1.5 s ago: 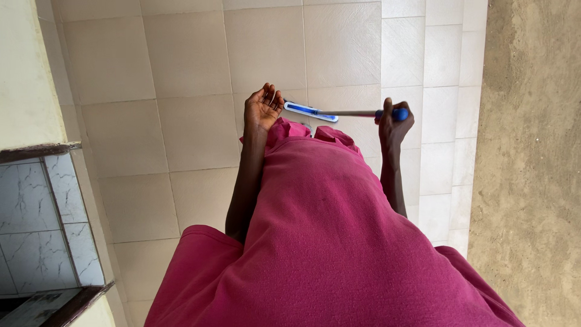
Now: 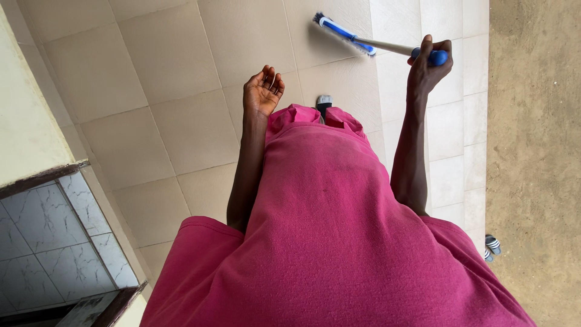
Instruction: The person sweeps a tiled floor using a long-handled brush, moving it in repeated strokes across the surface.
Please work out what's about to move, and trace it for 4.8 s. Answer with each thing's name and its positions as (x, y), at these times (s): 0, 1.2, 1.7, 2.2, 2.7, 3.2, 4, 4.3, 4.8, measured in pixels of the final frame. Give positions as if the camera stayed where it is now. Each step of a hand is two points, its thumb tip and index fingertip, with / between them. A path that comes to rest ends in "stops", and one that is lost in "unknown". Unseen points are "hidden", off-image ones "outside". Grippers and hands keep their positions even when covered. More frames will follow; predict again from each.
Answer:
blue and white long-handled brush: (374, 44) (402, 47) (407, 101) (417, 73) (415, 151) (415, 113) (389, 177) (366, 139) (353, 180)
left hand: (262, 72)/(268, 67) (316, 55)/(321, 50) (314, 61)/(321, 55) (324, 96)/(329, 91) (332, 154)/(335, 147) (333, 166)/(335, 158) (303, 183)/(305, 176) (301, 190)/(302, 183) (288, 206)/(290, 198)
right hand: (428, 38)/(426, 54) (455, 45)/(454, 58) (446, 96)/(447, 99) (452, 73)/(452, 84) (457, 151)/(458, 157) (469, 87)/(468, 98) (427, 158)/(427, 159) (404, 125)/(407, 128) (380, 165)/(384, 168)

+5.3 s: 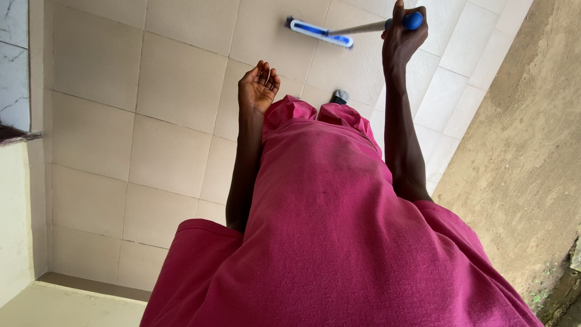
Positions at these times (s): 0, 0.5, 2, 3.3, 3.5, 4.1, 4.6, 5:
blue and white long-handled brush: (349, 31) (331, 38) (272, 24) outside outside (162, 3) outside outside
left hand: (257, 67)/(262, 62) (245, 66)/(251, 61) (171, 38)/(176, 31) (137, 27)/(142, 19) (128, 37)/(133, 30) (85, 13)/(91, 6) outside outside
right hand: (401, 5)/(398, 19) (359, 53)/(362, 59) outside outside outside outside outside outside

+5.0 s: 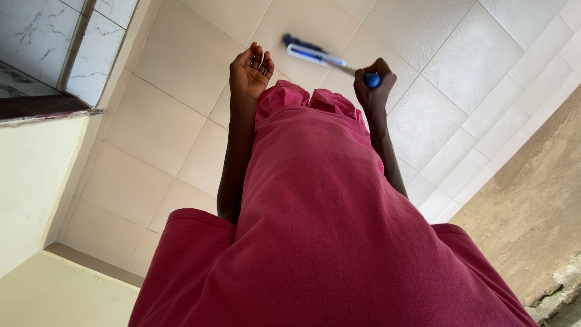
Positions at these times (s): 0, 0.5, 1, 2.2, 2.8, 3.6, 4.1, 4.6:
blue and white long-handled brush: (334, 64) (320, 57) outside outside outside outside outside outside
left hand: (249, 51)/(256, 45) (247, 54)/(255, 49) (236, 41)/(243, 35) outside outside outside outside outside
right hand: (363, 68)/(367, 75) (363, 14)/(365, 25) outside outside outside outside outside unknown

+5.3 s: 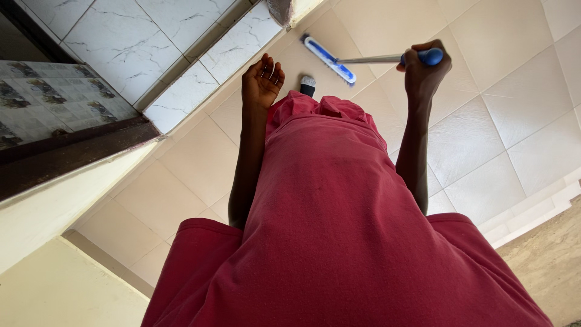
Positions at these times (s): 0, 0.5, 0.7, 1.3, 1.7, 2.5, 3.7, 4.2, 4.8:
blue and white long-handled brush: (363, 60) (351, 33) (325, 68) (305, 81) (335, 90) (285, 117) (341, 207) (284, 223) (332, 214)
left hand: (260, 62)/(266, 56) (248, 57)/(254, 51) (242, 60)/(248, 55) (206, 76)/(214, 72) (192, 87)/(199, 83) (210, 88)/(219, 84) (223, 155)/(232, 153) (231, 166)/(239, 165) (247, 174)/(255, 173)
right hand: (411, 51)/(412, 52) (370, 49)/(374, 49) (349, 76)/(353, 78) (355, 57)/(359, 67) (326, 72)/(330, 83) (327, 115)/(324, 123) (339, 191)/(333, 195) (306, 246)/(304, 248) (352, 231)/(350, 231)

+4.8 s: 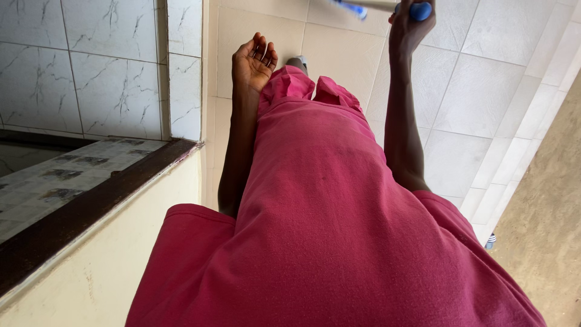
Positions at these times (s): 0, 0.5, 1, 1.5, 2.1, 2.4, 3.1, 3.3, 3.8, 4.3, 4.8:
blue and white long-handled brush: (372, 5) (369, 62) outside (429, 37) (472, 30) (502, 16) (508, 73) (541, 28) (522, 48) (537, 51) (559, 60)
left hand: (252, 41)/(259, 34) (282, 19)/(289, 14) (330, 15)/(338, 10) (340, 21)/(348, 17) (373, 37)/(380, 33) (381, 47)/(387, 41) (425, 46)/(431, 43) (431, 29)/(437, 25) (437, 21)/(445, 18) (452, 25)/(459, 22) (465, 45)/(472, 41)
right hand: outside/(408, 2) (401, 81)/(402, 85) outside/(484, 3) (454, 60)/(456, 68) (541, 4)/(537, 15) (520, 21)/(521, 32) (578, 54)/(571, 67) outside (545, 76)/(546, 81) outside (564, 77)/(564, 77)

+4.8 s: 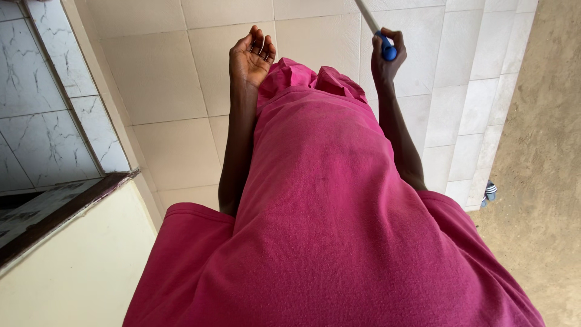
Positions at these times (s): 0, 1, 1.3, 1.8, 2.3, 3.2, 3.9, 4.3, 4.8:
blue and white long-handled brush: (369, 18) (403, 27) (413, 30) (426, 21) outside outside (513, 54) (559, 10) (527, 62)
left hand: (249, 35)/(256, 28) (319, 38)/(327, 32) (323, 14)/(331, 9) (335, 2)/outside outside (400, 28)/(405, 22) (425, 9)/(431, 3) (423, 21)/(430, 16) (432, 29)/(439, 24)

